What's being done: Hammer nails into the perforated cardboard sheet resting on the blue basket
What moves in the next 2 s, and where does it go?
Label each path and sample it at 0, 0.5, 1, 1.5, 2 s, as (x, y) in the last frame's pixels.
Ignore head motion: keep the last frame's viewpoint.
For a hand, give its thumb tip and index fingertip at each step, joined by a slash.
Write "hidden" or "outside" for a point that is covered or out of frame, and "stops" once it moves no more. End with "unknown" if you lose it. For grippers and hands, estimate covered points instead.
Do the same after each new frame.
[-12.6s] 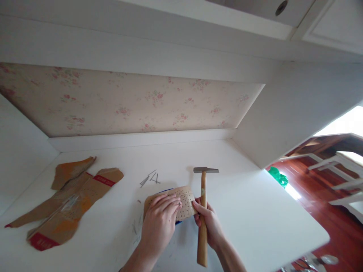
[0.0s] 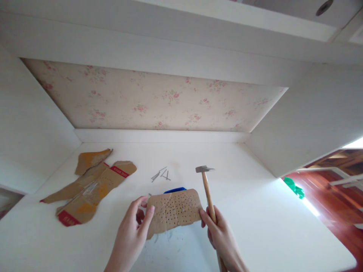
wooden-handled hammer: (210, 206) (211, 207) (221, 212) (228, 223) (225, 222)
thin metal nail: hidden hidden hidden (156, 175) (149, 169)
left hand: (152, 209)/(147, 200) (151, 207)/(148, 200) (141, 183)/(142, 186) (150, 178)/(154, 180) (145, 172)/(146, 171)
right hand: (202, 209)/(206, 223) (199, 207)/(205, 217) (214, 215)/(215, 237) (221, 229)/(222, 249) (218, 228)/(220, 250)

